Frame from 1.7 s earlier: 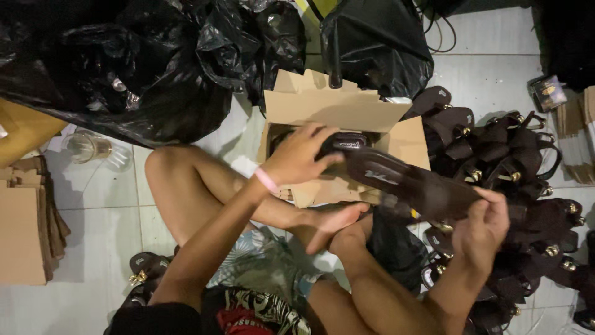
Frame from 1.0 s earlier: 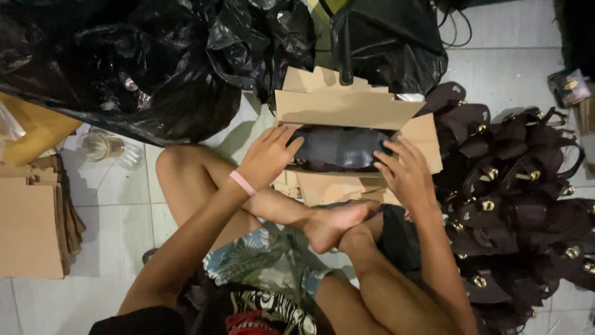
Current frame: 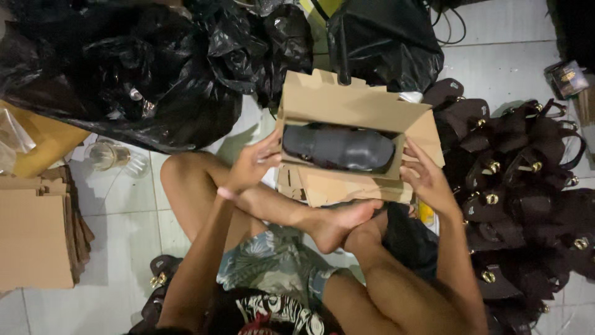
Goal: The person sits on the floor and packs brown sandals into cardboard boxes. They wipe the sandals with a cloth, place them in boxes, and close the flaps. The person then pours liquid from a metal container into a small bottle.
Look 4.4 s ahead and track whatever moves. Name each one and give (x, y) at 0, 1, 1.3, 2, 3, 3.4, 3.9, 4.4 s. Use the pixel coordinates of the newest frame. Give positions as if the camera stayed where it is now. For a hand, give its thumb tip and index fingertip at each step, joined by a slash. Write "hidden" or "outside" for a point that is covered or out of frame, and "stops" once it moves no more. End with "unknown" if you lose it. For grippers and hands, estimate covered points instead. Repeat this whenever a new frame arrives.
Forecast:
left hand: (283, 158)/(280, 126) (306, 156)/(295, 121) (307, 157)/(292, 123) (305, 157)/(299, 123) (318, 167)/(327, 163) (317, 167)/(327, 162) (314, 168)/(324, 160) (339, 146)/(353, 108)
right hand: (401, 170)/(409, 139) (379, 165)/(402, 134) (377, 163)/(391, 138) (326, 119)/(323, 83) (368, 178)/(357, 153) (370, 179)/(357, 155) (364, 181)/(359, 163) (369, 182)/(366, 180)

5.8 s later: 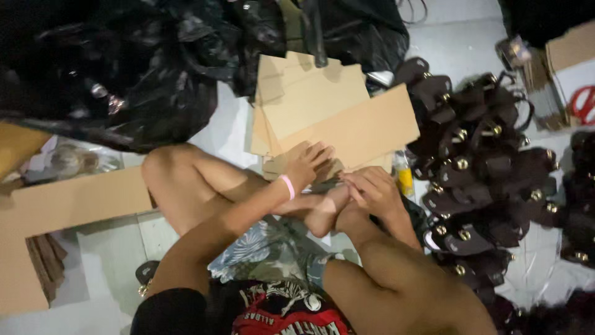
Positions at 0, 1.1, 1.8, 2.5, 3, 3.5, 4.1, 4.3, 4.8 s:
cardboard shoe box: (344, 135) (341, 145) (341, 147) (344, 149) (327, 131) (341, 124) (337, 126) stops
brown sandal with gold buckle: hidden hidden hidden hidden hidden hidden (151, 326) (151, 326) (138, 310)
brown sandal with gold buckle: hidden hidden hidden hidden hidden hidden (193, 291) (192, 309) (202, 307)
left hand: (323, 173)/(340, 156) (312, 150)/(318, 135) (306, 146)/(315, 145) (318, 144)/(312, 130) (280, 86)/(287, 91) (200, 181)/(195, 176) (217, 310)/outside (210, 300)/(181, 309) (187, 289)/(193, 285)
right hand: (352, 183)/(346, 176) (360, 139)/(367, 142) (376, 153)/(373, 145) (372, 147)/(389, 127) (370, 164)/(373, 149) (338, 169)/(331, 155) (218, 216)/(189, 205) (172, 299)/(118, 301) (168, 298)/(153, 287)

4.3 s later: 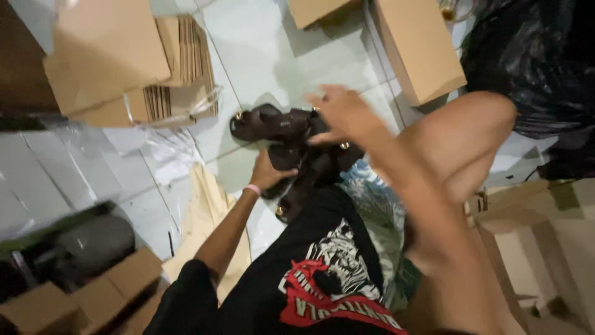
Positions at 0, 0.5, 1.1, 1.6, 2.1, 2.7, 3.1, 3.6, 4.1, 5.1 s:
brown sandal with gold buckle: (311, 181) (311, 181) hidden hidden hidden (306, 132) (295, 150) (255, 77) (479, 111) (521, 280)
brown sandal with gold buckle: hidden hidden hidden hidden (474, 255) (474, 255) (474, 255) (494, 264) (517, 274) outside
brown sandal with gold buckle: (274, 124) (288, 109) (494, 65) (458, 205) (549, 260) stops
brown sandal with gold buckle: (290, 156) (295, 166) (331, 133) (381, 208) stops
left hand: (301, 171)/(280, 141) (310, 148)/(303, 146) (339, 158)/(341, 129) (360, 138)/(377, 122) (322, 173)/(330, 150) (308, 153)/(310, 135) (311, 179)/(303, 144) (266, 97)/(264, 77) (435, 185)/(452, 163) (506, 268)/(492, 284)
right hand: (313, 144)/(305, 94) (302, 134)/(311, 117) (494, 161)/(549, 175) (411, 234)/(426, 251) (569, 282)/(579, 269) (464, 309)/(473, 284) (422, 231)/(456, 208) (382, 257)/(401, 221) (512, 298)/(520, 269) outside

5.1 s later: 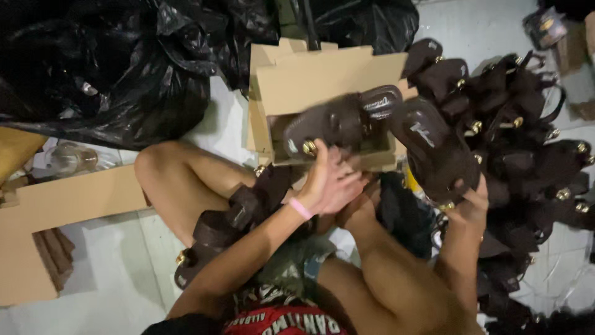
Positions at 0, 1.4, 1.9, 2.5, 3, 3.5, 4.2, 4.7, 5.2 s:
cardboard shoe box: (330, 121) (309, 121) (298, 101) (359, 110) (359, 110) (359, 110) (359, 117) (354, 114) (354, 115)
brown sandal with gold buckle: (342, 123) (309, 142) (278, 107) (297, 138) (344, 124) hidden hidden hidden hidden
brown sandal with gold buckle: (435, 154) (371, 135) (401, 139) (408, 144) (402, 133) (368, 126) (362, 133) (357, 126) (350, 126)
left hand: (319, 144)/(343, 148) (332, 154)/(329, 129) (286, 126)/(302, 104) (304, 177)/(311, 129) (329, 153)/(343, 130) (321, 135)/(339, 103) (323, 148)/(325, 126) (318, 139)/(320, 121) (287, 125)/(286, 90)
right hand: (461, 181)/(460, 158) (399, 162)/(403, 144) (425, 166)/(429, 145) (434, 174)/(439, 151) (429, 168)/(437, 146) (391, 148)/(377, 140) (403, 146)/(407, 128) (391, 138)/(394, 124) (407, 156)/(406, 139)

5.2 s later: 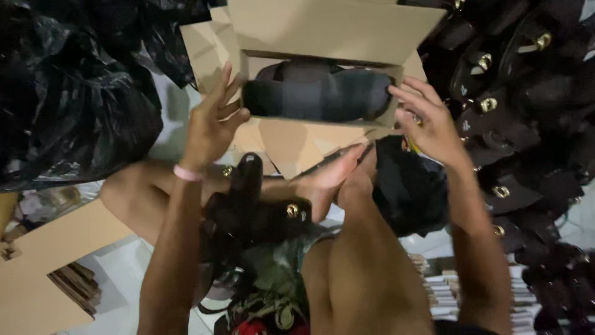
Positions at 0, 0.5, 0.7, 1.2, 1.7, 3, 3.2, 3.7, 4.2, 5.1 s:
cardboard shoe box: (321, 79) (323, 74) (321, 72) (324, 69) (322, 63) (320, 78) (322, 77) (257, 74) (63, 282) (102, 258)
cardboard shoe box: hidden hidden hidden hidden hidden hidden hidden hidden (244, 193) (298, 130)
brown sandal with gold buckle: (318, 95) (323, 90) (322, 87) (322, 83) (325, 80) hidden hidden hidden hidden hidden
left hand: (246, 112)/(232, 70) (258, 106)/(253, 78) (261, 105)/(258, 70) (276, 106)/(252, 55) (277, 101)/(254, 49) (283, 119)/(295, 105) (286, 118)/(296, 102) (228, 142)/(188, 115) (57, 292)/(65, 284) (283, 145)/(293, 123)
right hand: (399, 113)/(395, 91) (388, 119)/(386, 70) (381, 114)/(383, 64) (372, 101)/(383, 62) (303, 6)/outside (365, 117)/(344, 102) (366, 116)/(348, 103) (290, 110)/(286, 21) (195, 210)/(150, 175) (314, 101)/(311, 86)

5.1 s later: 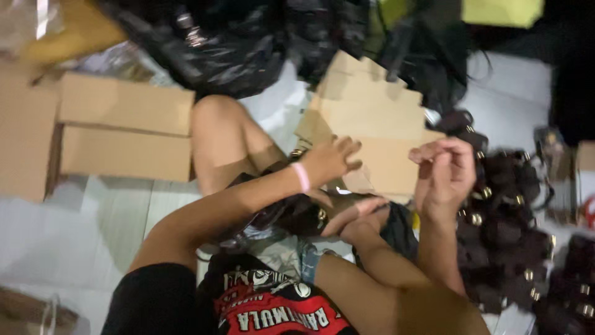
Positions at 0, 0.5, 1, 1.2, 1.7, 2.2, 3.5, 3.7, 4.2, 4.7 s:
cardboard shoe box: (390, 166) (453, 160) (447, 163) (427, 163) (406, 158) (407, 157) (414, 151) (394, 155) stops
brown sandal with gold buckle: (293, 184) (293, 184) (293, 184) (293, 184) (293, 184) (293, 184) (293, 184) (293, 184) (275, 190) (293, 178)
left hand: (345, 170)/(363, 162) (353, 201)/(382, 197) (361, 201)/(393, 178) (358, 175)/(367, 125) (359, 144)/(379, 138) (366, 144)/(382, 129) (368, 97)/(365, 96) (370, 98)/(359, 106) (284, 212)/(275, 171) (305, 198)/(292, 162)
right hand: (441, 154)/(440, 145) (384, 211)/(395, 205) (414, 200)/(416, 194) (405, 199)/(417, 199) (406, 157)/(418, 158) (413, 185)/(424, 172) (418, 189)/(443, 193) (402, 197)/(409, 183) (388, 194)/(419, 183) (368, 211)/(381, 192)

